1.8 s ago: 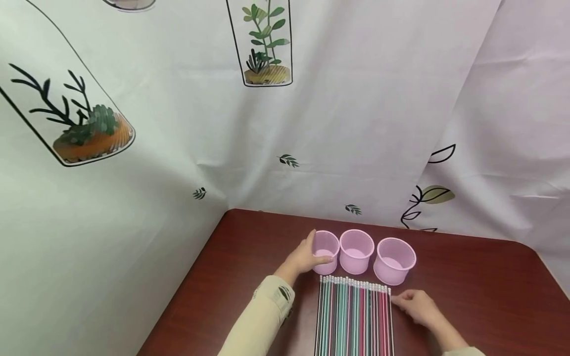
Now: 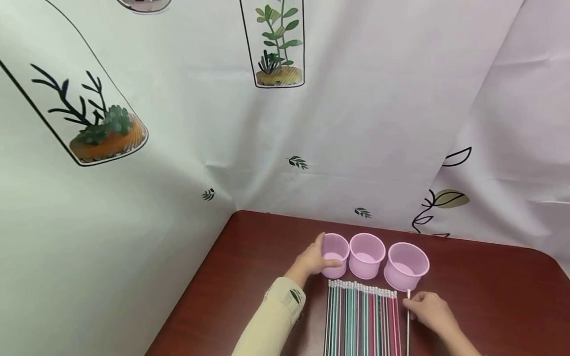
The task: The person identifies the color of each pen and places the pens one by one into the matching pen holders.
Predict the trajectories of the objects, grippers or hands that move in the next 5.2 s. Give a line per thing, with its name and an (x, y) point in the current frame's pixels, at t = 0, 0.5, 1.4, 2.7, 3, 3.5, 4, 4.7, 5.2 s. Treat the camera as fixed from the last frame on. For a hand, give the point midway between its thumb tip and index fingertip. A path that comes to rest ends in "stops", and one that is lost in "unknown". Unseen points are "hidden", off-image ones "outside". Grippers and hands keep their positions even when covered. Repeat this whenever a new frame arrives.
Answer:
black pencil with white eraser: (408, 326) (415, 316) (429, 264) (425, 256) stops
right hand: (408, 309) (417, 292) (441, 240) (449, 245) (444, 248) (452, 245) (423, 265) (391, 316) (390, 314)

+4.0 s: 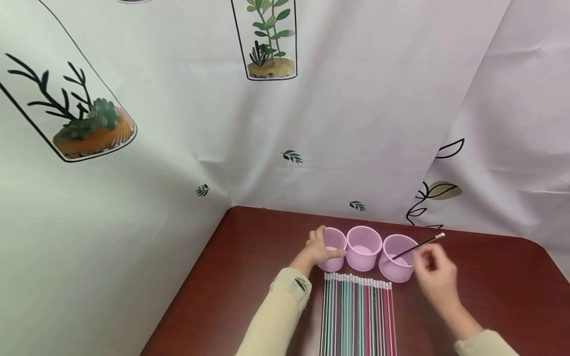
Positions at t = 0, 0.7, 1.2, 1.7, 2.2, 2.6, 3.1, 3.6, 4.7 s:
black pencil with white eraser: (382, 319) (382, 319) (383, 320) (381, 320) (382, 320) (381, 316) (385, 305) (400, 285) (423, 255)
right hand: (417, 256) (386, 307) (385, 305) (381, 304) (381, 306) (381, 302) (384, 286) (399, 265) (435, 248)

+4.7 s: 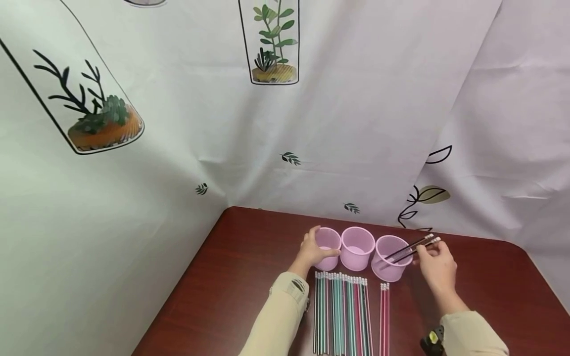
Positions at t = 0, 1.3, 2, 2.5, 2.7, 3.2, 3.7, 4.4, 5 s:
black pencil with white eraser: (366, 316) (366, 316) (366, 316) (368, 317) (369, 317) (369, 309) (382, 272) (415, 231) (418, 244)
right hand: (424, 248) (400, 257) (368, 303) (368, 303) (368, 303) (370, 295) (384, 258) (428, 222) (434, 238)

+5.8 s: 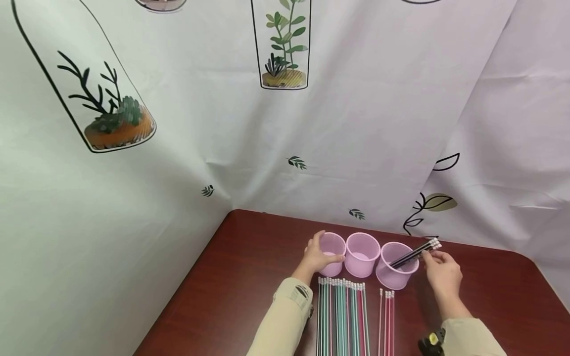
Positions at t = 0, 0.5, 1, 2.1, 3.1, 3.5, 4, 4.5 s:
black pencil with white eraser: (349, 318) (349, 318) (349, 318) (353, 319) (353, 310) (362, 289) (406, 246) (429, 250)
right hand: (430, 257) (404, 260) (350, 307) (352, 304) (352, 298) (365, 271) (416, 232) (449, 244)

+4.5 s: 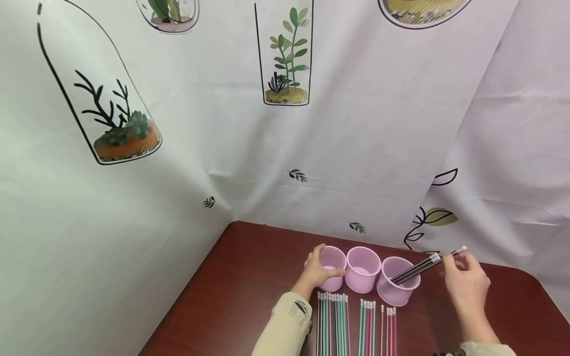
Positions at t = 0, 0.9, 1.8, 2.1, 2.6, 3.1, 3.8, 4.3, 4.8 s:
black pencil with white eraser: (430, 265) (418, 273) (419, 273) hidden hidden hidden hidden hidden hidden
black pencil with white eraser: (330, 329) (330, 329) (330, 329) (333, 332) (336, 333) (338, 332) (343, 327) (370, 301) (425, 258)
right hand: (450, 260) (430, 273) (335, 328) (336, 328) (338, 325) (336, 324) (343, 317) (374, 289) (435, 257)

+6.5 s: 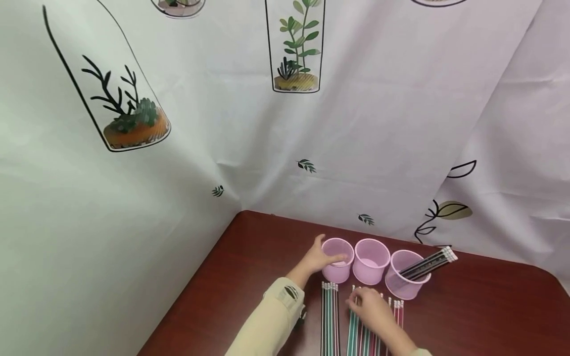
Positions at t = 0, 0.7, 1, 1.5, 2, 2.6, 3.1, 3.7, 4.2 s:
black pencil with white eraser: (338, 322) (340, 321) (341, 321) (341, 317) (367, 285) (424, 245) (440, 247) (434, 269) (432, 271)
right hand: (348, 307) (339, 309) (339, 309) (339, 304) (370, 266) (443, 232) (467, 235) (455, 262) (449, 266)

